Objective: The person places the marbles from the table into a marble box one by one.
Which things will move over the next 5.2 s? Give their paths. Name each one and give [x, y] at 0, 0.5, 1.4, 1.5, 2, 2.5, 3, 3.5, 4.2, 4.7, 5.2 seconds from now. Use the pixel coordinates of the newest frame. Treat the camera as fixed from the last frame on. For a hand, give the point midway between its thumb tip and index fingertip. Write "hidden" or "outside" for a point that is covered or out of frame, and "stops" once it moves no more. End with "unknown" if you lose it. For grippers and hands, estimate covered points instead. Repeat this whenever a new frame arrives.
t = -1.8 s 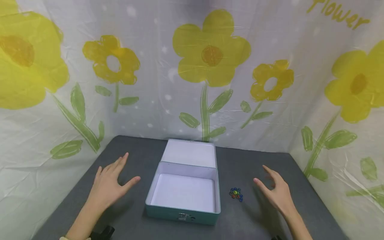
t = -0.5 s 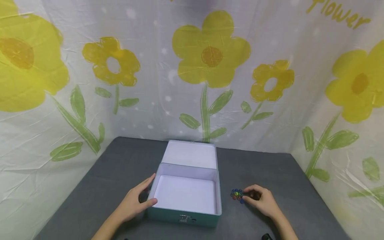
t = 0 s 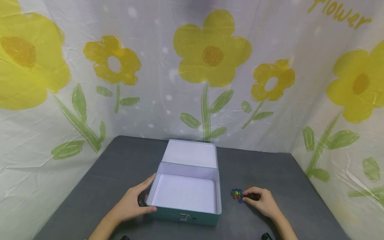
blue glass marble: [242, 196] [242, 195] [245, 188] [245, 187] [243, 176] [230, 174] [218, 172] [207, 171] [196, 172] [193, 173] [188, 183]
right hand: [238, 197] [238, 196] [241, 188] [242, 187] [240, 177] [228, 174] [215, 172] [204, 172] [193, 172] [191, 173] [185, 183]

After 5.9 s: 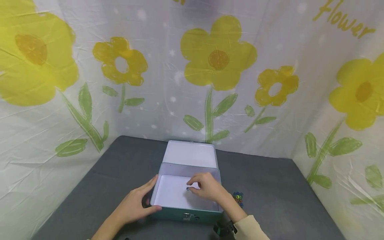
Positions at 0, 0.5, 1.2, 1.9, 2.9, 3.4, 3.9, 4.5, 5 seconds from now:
pale green glass marble: hidden hidden hidden hidden [240, 199] [240, 198] [239, 197] [243, 192] [247, 186]
right hand: [185, 186] [210, 176] [237, 187] [240, 196] [237, 199] [237, 197] [236, 197] [240, 192] [244, 186]

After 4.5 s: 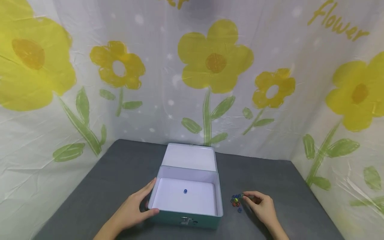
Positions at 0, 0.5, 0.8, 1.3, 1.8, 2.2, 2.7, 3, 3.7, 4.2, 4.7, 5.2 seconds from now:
pale green glass marble: [242, 195] [245, 189] [244, 185] [227, 179] [208, 175] [195, 179] [189, 182] [185, 183] [186, 181] [196, 192] [209, 206] [209, 206]
right hand: [239, 195] [243, 189] [242, 185] [227, 179] [208, 175] [195, 176] [186, 177] [184, 178] [186, 181] [190, 175] [202, 176] [214, 176]

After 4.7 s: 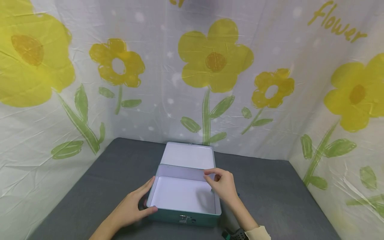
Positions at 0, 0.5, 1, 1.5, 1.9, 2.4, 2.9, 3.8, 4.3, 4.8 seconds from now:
right hand: [201, 174] [212, 175] [226, 181] [236, 188] [236, 192] [235, 195] [234, 198] stops

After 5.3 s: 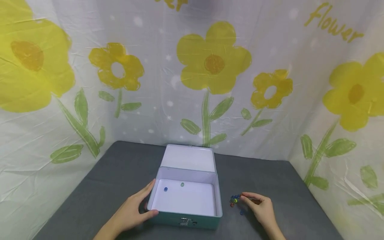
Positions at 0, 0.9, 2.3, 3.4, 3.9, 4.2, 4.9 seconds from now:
red glass marble: [241, 195] [236, 185] [209, 176] [191, 175] [189, 179] [189, 181] [207, 196]
right hand: [238, 194] [232, 185] [205, 175] [188, 173] [185, 179] [185, 180] [187, 178]

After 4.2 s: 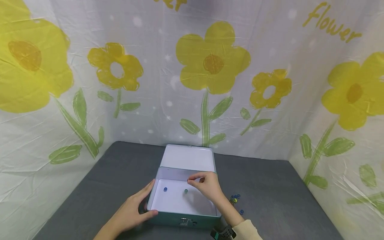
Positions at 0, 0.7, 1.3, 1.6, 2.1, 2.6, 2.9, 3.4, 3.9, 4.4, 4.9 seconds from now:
red glass marble: [188, 180] [207, 195] stops
right hand: [185, 180] [187, 178] [198, 176] [205, 177] [224, 183] [235, 192] [234, 197] [236, 202] [236, 203] [236, 209] [238, 211]

